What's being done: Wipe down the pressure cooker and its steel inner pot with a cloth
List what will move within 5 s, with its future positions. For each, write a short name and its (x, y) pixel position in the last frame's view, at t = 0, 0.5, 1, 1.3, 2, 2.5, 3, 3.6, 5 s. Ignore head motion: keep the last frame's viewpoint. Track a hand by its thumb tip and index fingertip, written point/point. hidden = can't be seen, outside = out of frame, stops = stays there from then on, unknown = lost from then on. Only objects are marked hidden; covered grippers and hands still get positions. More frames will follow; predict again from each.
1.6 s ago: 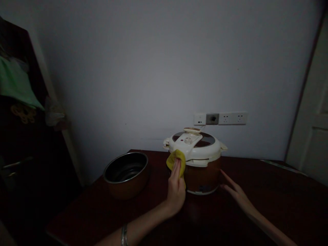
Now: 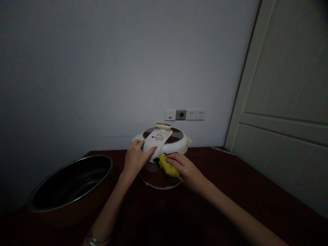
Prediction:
yellow cloth with black trim: (169, 165) (170, 164) (170, 165) (171, 165) (195, 142) (181, 166) (181, 189) (138, 135) (183, 166)
left hand: (155, 147)/(148, 143) (155, 147)/(149, 144) (155, 147)/(149, 143) (155, 147)/(149, 143) (155, 147)/(148, 143) (155, 147)/(148, 143) (168, 177)/(161, 151) (133, 141)/(136, 130) (187, 182)/(188, 161)
right hand: (176, 170)/(166, 160) (179, 169)/(167, 161) (179, 170)/(166, 162) (180, 169)/(166, 162) (199, 149)/(195, 138) (187, 172)/(180, 156) (178, 186)/(179, 179) (189, 159)/(188, 152) (183, 180)/(182, 147)

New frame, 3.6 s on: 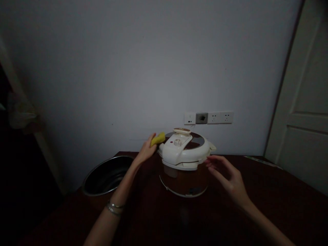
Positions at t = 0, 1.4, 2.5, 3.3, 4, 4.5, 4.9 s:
yellow cloth with black trim: (158, 139) (202, 174) (205, 142) (189, 166) (164, 133) (158, 145) (172, 170)
left hand: (153, 144)/(155, 134) (208, 192)/(209, 170) (176, 158)/(166, 151) (188, 173)/(190, 158) (163, 136)/(168, 137) (161, 153)/(162, 144) (173, 188)/(179, 170)
right hand: (210, 167)/(209, 160) (204, 189)/(202, 153) (208, 148)/(202, 142) (194, 170)/(195, 156) (221, 169)/(217, 159) (218, 176)/(214, 165) (214, 180)/(211, 169)

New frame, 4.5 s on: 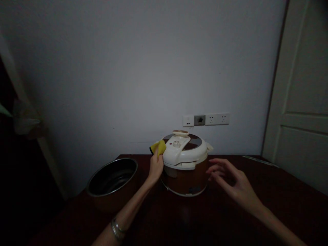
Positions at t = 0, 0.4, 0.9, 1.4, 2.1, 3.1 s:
yellow cloth with black trim: (158, 147) (172, 170) (196, 218) (189, 219) hidden hidden
left hand: (161, 155)/(163, 145) (173, 187)/(178, 169) (194, 235)/(203, 221) (173, 145)/(173, 155) (177, 136)/(177, 138) (158, 137)/(160, 151)
right hand: (213, 173)/(210, 163) (210, 177)/(207, 168) (211, 176)/(207, 178) (196, 175)/(191, 179) (188, 165)/(186, 169) (205, 138)/(206, 151)

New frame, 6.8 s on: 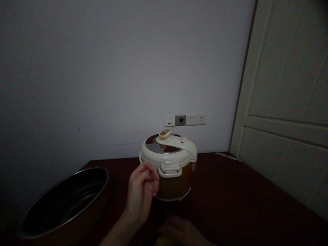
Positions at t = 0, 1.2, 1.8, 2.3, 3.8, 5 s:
yellow cloth with black trim: hidden (179, 155) (177, 151) (186, 160) (192, 165) (191, 139)
left hand: (154, 176)/(153, 174) (140, 152)/(142, 151) stops

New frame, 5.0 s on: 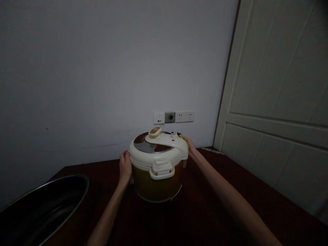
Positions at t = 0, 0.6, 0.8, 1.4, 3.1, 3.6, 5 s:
yellow cloth with black trim: (181, 137) (190, 159) (190, 169) (195, 203) (155, 190) (176, 205) (209, 189)
left hand: (127, 153)/(129, 152) (127, 153)/(128, 152) (127, 153)/(128, 151) (173, 187)/(165, 167) (159, 206)/(159, 182) (167, 200)/(165, 194) (159, 193)/(160, 204)
right hand: (180, 136)/(177, 138) (190, 151)/(186, 157) (192, 161)/(187, 157) (196, 180)/(185, 180) (217, 241)/(207, 230) (182, 199)/(180, 191) (207, 174)/(204, 176)

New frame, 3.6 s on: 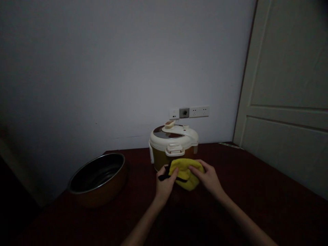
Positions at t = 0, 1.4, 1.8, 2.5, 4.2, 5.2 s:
yellow cloth with black trim: (184, 172) (218, 172) (196, 160) (195, 171) (177, 193) (166, 179)
left hand: (178, 168)/(177, 166) (172, 164)/(173, 173) (144, 160)/(148, 159) (147, 160)/(151, 159) (170, 184)/(170, 179) (171, 176)/(167, 171)
right hand: (189, 167)/(189, 165) (217, 160)/(214, 161) (193, 148)/(193, 149) (196, 166)/(194, 164) (176, 180)/(176, 181) (194, 187)/(192, 189)

